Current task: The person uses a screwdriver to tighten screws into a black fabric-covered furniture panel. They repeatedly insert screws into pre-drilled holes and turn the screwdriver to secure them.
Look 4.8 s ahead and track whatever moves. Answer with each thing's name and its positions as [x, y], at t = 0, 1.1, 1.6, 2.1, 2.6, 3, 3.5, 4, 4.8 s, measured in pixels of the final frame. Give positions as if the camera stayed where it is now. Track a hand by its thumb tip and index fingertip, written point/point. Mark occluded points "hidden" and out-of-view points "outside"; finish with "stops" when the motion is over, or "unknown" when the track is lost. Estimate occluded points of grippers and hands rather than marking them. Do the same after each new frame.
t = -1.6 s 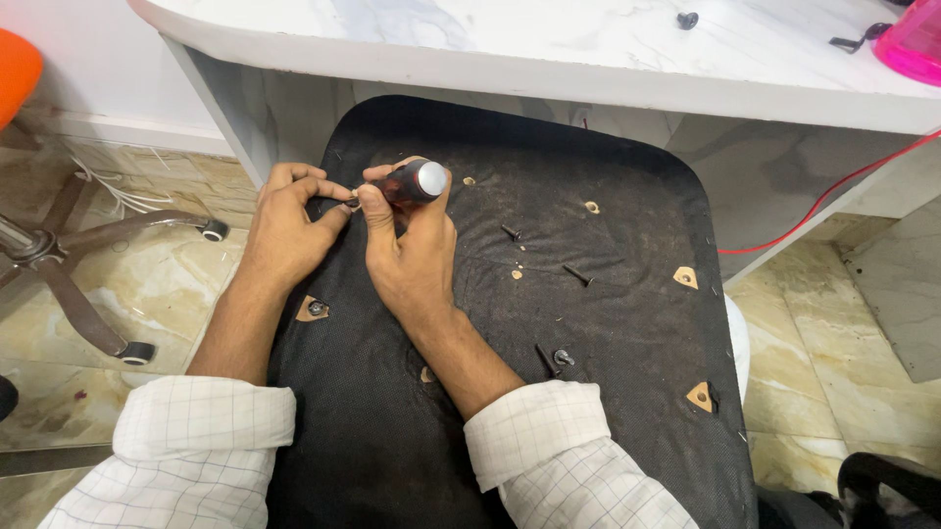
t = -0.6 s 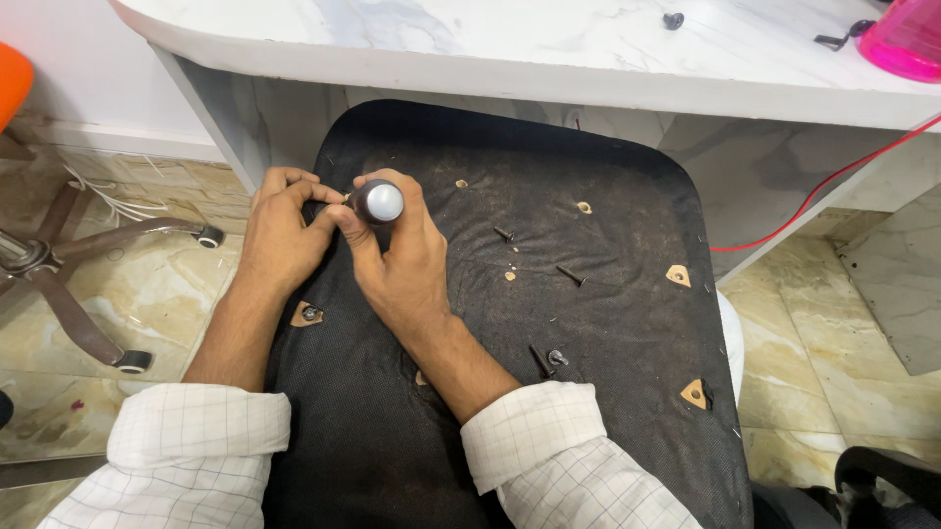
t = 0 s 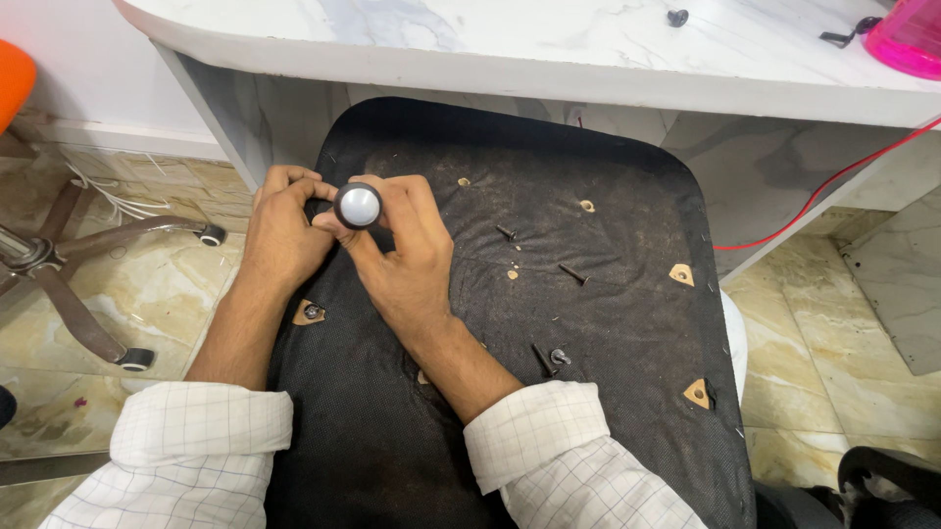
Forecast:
screwdriver with dark handle and silver cap: [359, 206] [371, 198] [362, 206] [363, 204] [341, 182] [351, 213] [357, 166] [366, 178] [353, 154]
left hand: [348, 218]/[333, 198] [336, 210]/[336, 195] [342, 211]/[334, 198] [336, 212]/[333, 195] stops
right hand: [318, 219]/[346, 190] [326, 210]/[357, 192] [318, 217]/[349, 197] [317, 215]/[348, 196] [323, 202]/[358, 157] [334, 219]/[330, 185] [329, 187]/[366, 137] [315, 185]/[361, 160] [333, 181]/[360, 134]

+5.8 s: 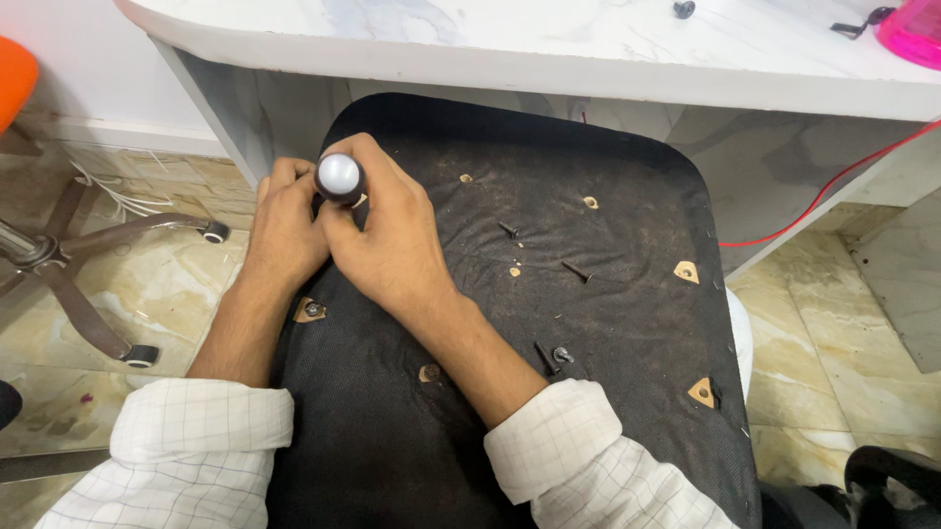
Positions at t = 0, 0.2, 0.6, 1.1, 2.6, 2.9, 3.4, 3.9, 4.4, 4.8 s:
screwdriver with dark handle and silver cap: [340, 178] [350, 184] [335, 189] [353, 191] [326, 152] [311, 182] [329, 162] [357, 152] [365, 147] [395, 130]
left hand: [342, 203]/[336, 189] [340, 204]/[335, 188] [347, 207]/[340, 189] [345, 208]/[335, 192] [338, 199]/[341, 188] [350, 208]/[340, 186] [348, 198]/[325, 169] [360, 206]/[341, 190] [347, 193]/[332, 198] [351, 195]/[341, 189]
right hand: [330, 201]/[331, 168] [310, 195]/[356, 172] [328, 211]/[327, 176] [313, 193]/[371, 152] [316, 187]/[318, 139] [302, 203]/[318, 167] [303, 184]/[333, 149] [323, 177]/[348, 150] [326, 165]/[354, 148] [345, 148]/[377, 141]

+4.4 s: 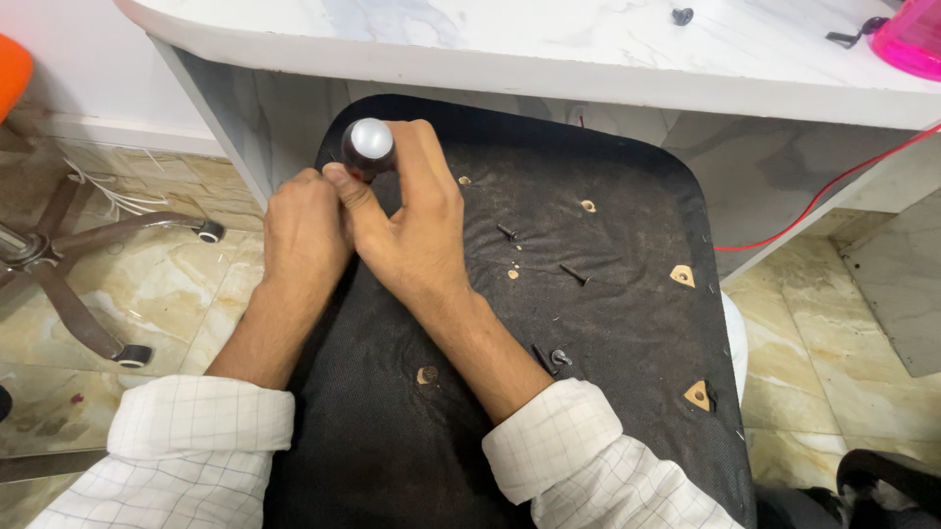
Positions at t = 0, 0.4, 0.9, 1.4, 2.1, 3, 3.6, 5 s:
screwdriver with dark handle and silver cap: [368, 148] [397, 131] [398, 133] [387, 153] [341, 163] [358, 171] [358, 167] [349, 200]
right hand: [329, 166]/[357, 149] [348, 149]/[380, 143] [350, 152]/[378, 140] [338, 170]/[366, 162] [310, 193]/[341, 145] [307, 181]/[349, 158] [302, 174]/[347, 159] [296, 192]/[351, 174]

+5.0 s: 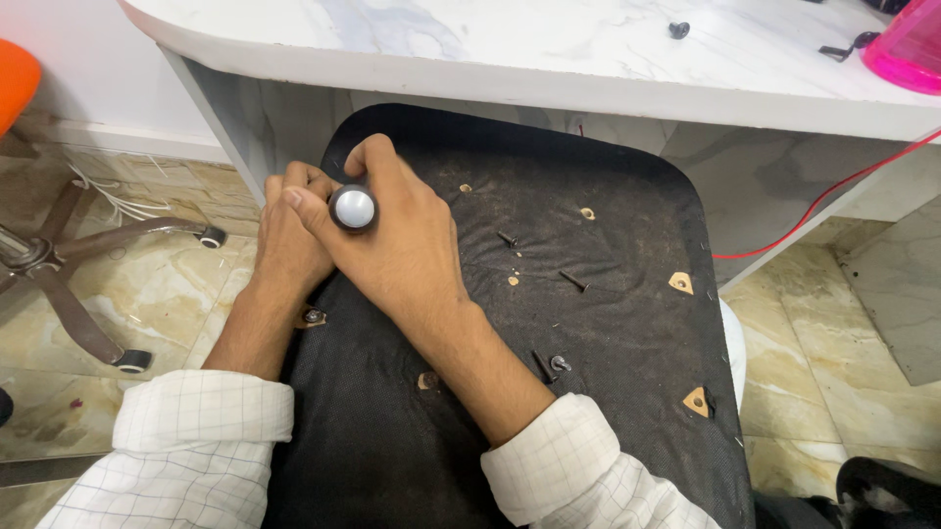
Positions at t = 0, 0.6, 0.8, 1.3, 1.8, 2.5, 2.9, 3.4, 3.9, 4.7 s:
screwdriver with dark handle and silver cap: [353, 209] [330, 189] [348, 188] [363, 189] [414, 157] [400, 166] [360, 201] [342, 212] [345, 195] [347, 193]
left hand: [361, 212]/[346, 200] [367, 213]/[352, 193] [367, 213]/[350, 201] [370, 216]/[349, 215] [383, 220]/[364, 216] [376, 213]/[349, 216] [370, 212]/[350, 184] [369, 205]/[349, 190] [374, 207]/[339, 202] [351, 211]/[339, 208]
right hand: [301, 201]/[354, 183] [326, 210]/[333, 173] [334, 210]/[343, 178] [342, 206]/[356, 178] [384, 177]/[398, 153] [371, 188]/[383, 167] [338, 213]/[346, 182] [329, 222]/[337, 200] [318, 207]/[340, 178] [321, 198]/[340, 172]

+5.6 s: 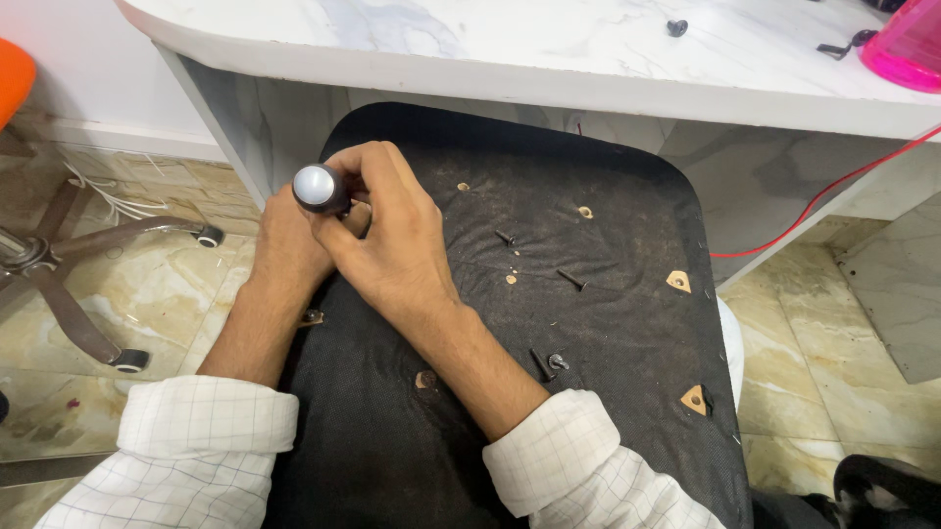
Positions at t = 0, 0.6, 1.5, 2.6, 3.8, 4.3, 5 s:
screwdriver with dark handle and silver cap: [321, 188] [375, 204] [346, 180] [342, 203] [361, 193] [376, 200] [375, 199]
right hand: [308, 204]/[332, 176] [304, 205]/[384, 158] [324, 194]/[344, 158] [311, 214]/[323, 191] [341, 214]/[338, 184] [328, 194]/[371, 158] [345, 209]/[359, 191]

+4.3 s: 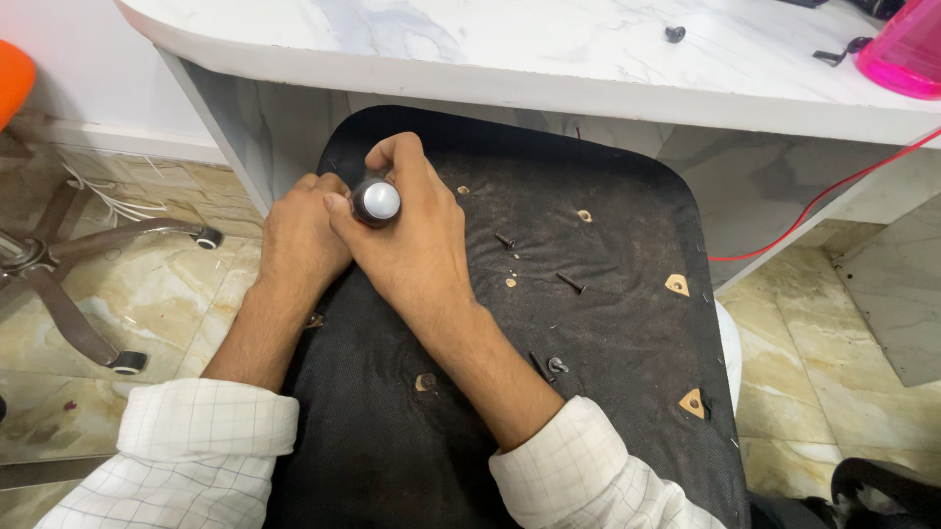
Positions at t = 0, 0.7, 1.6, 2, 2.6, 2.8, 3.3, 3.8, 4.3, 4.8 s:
screwdriver with dark handle and silver cap: [376, 203] [376, 202] [361, 211] [366, 216] [353, 211] [344, 199] [341, 211] [331, 229] [315, 225] [314, 204]
right hand: [329, 198]/[372, 161] [346, 212]/[360, 194] [302, 209]/[363, 197] [323, 209]/[368, 203] [321, 208]/[361, 190] [307, 210]/[356, 187] [318, 215]/[352, 188] [271, 220]/[338, 222] [307, 237]/[327, 202] [298, 219]/[326, 185]

